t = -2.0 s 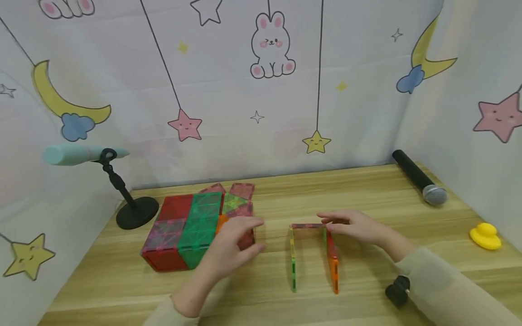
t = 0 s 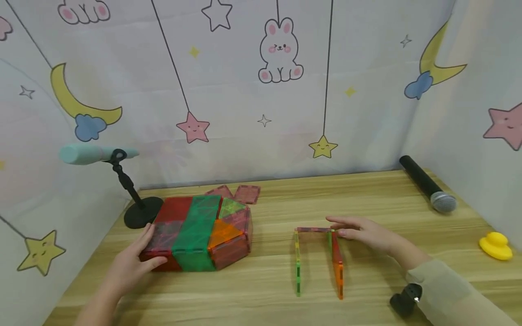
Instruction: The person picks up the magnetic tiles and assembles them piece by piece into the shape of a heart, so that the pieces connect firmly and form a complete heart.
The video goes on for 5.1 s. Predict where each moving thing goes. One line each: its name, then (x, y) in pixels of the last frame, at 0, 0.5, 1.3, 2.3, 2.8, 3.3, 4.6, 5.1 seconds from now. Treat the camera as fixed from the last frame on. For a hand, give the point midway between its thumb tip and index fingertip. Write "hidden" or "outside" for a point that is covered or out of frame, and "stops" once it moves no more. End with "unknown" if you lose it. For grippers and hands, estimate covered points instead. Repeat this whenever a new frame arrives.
large multicolored magnetic tile block: (197, 231) (186, 235) stops
pink square magnetic tile: (247, 194) (247, 194) (247, 194) (271, 206) (288, 215) (305, 216) (334, 210) (340, 207)
left hand: (159, 239) (162, 227) (272, 208) (273, 206) (282, 214) (290, 215) (301, 223) (296, 240)
right hand: (326, 223) (327, 223) (328, 224) (327, 223) (323, 216) (309, 211) (335, 209) (337, 207)

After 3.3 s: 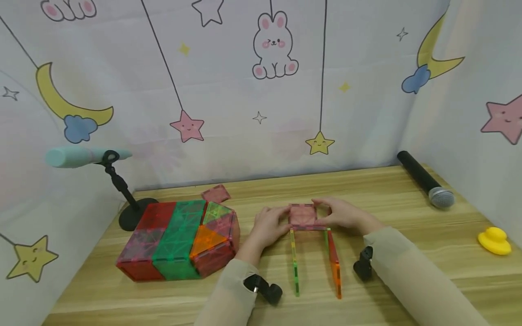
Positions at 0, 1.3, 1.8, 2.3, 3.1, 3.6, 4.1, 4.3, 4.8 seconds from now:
large multicolored magnetic tile block: (179, 238) (179, 238) (179, 238) (179, 238) (179, 238) (179, 238) (179, 238) (177, 236) (161, 242)
pink square magnetic tile: (303, 215) (332, 208) (337, 205) (314, 238) stops
left hand: (287, 213) (299, 221) (294, 239) (294, 242) (190, 233) (196, 244) (243, 218) (237, 221) (236, 205)
right hand: (307, 210) (333, 206) (335, 204) (316, 235) stops

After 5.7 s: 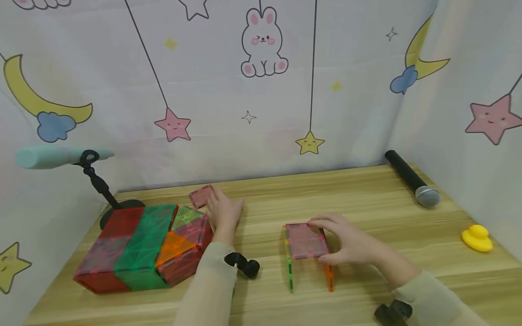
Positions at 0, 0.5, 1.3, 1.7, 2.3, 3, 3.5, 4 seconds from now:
pink square magnetic tile: (307, 240) (306, 240) (308, 240) (307, 239) (305, 237) (306, 239) (295, 242) (295, 242)
pink square magnetic tile: (202, 197) (249, 210) (277, 215) (303, 250) (310, 278) (312, 282) (291, 286) (291, 285)
green, yellow and pink trapezoid tile panel: (289, 260) (289, 260) (289, 260) (289, 260) (288, 288) (290, 289) (271, 277) (272, 270)
orange, red and green trapezoid tile panel: (329, 271) (329, 271) (329, 271) (329, 271) (330, 278) (332, 281) (313, 284) (313, 281)
left hand: (227, 193) (256, 210) (271, 216) (292, 244) (292, 260) (291, 251) (257, 245) (117, 224)
right hand: (307, 239) (305, 239) (306, 226) (303, 222) (317, 254) (316, 248) (307, 244) (303, 243)

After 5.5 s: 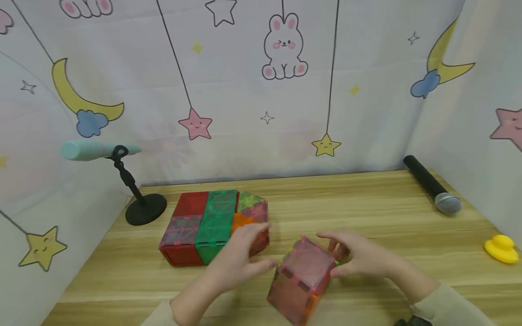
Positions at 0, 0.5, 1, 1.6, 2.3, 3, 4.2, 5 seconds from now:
pink square magnetic tile: hidden hidden (338, 259) (341, 252) (343, 257) hidden (264, 277) (222, 271)
pink square magnetic tile: (308, 263) (311, 269) (309, 259) (315, 255) (318, 270) (311, 282) (234, 295) (186, 288)
pink square magnetic tile: (290, 298) (292, 299) (279, 270) (286, 263) (285, 270) (279, 269) hidden hidden
green, yellow and pink trapezoid tile panel: hidden hidden hidden (309, 234) (306, 244) (306, 253) (234, 266) (190, 260)
orange, red and green trapezoid tile panel: (318, 294) (319, 296) (308, 289) (314, 284) hidden hidden hidden hidden
left hand: (267, 238) (299, 269) (288, 260) (290, 257) (287, 241) (283, 248) (212, 263) (166, 257)
right hand: (318, 250) (323, 254) (321, 255) (325, 249) (326, 243) (319, 250) (263, 256) (248, 271)

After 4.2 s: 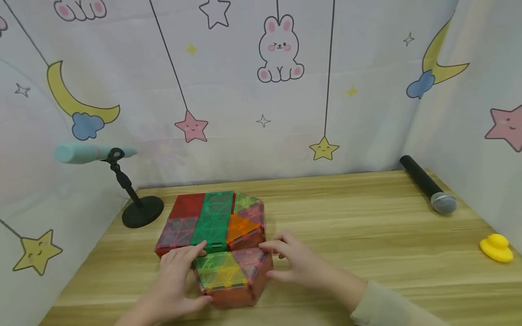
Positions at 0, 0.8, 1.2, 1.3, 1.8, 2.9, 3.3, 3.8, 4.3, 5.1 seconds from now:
large multicolored magnetic tile block: (211, 223) (211, 223) (210, 223) (211, 223) (224, 223) (245, 224) (259, 222) (265, 239) (265, 240) hidden
pink square magnetic tile: (261, 279) (218, 273) (218, 272) (220, 273) (251, 268) hidden hidden hidden hidden hidden
pink square magnetic tile: (230, 297) (182, 291) (182, 291) (183, 291) (224, 296) (266, 295) (293, 289) (310, 291) (309, 291) hidden
pink square magnetic tile: hidden hidden hidden hidden hidden (231, 295) (257, 296) hidden hidden hidden
green, yellow and pink trapezoid tile panel: (231, 268) (186, 263) (187, 262) (188, 263) (216, 268) (254, 268) (279, 266) (315, 253) (314, 252) hidden
left hand: (209, 265) (162, 260) (165, 238) (165, 235) (169, 214) (204, 210) (220, 212) (225, 229) (233, 220) unknown
right hand: (259, 258) (245, 273) (248, 273) (249, 272) (272, 265) (273, 256) (295, 249) (327, 234) (314, 250) unknown

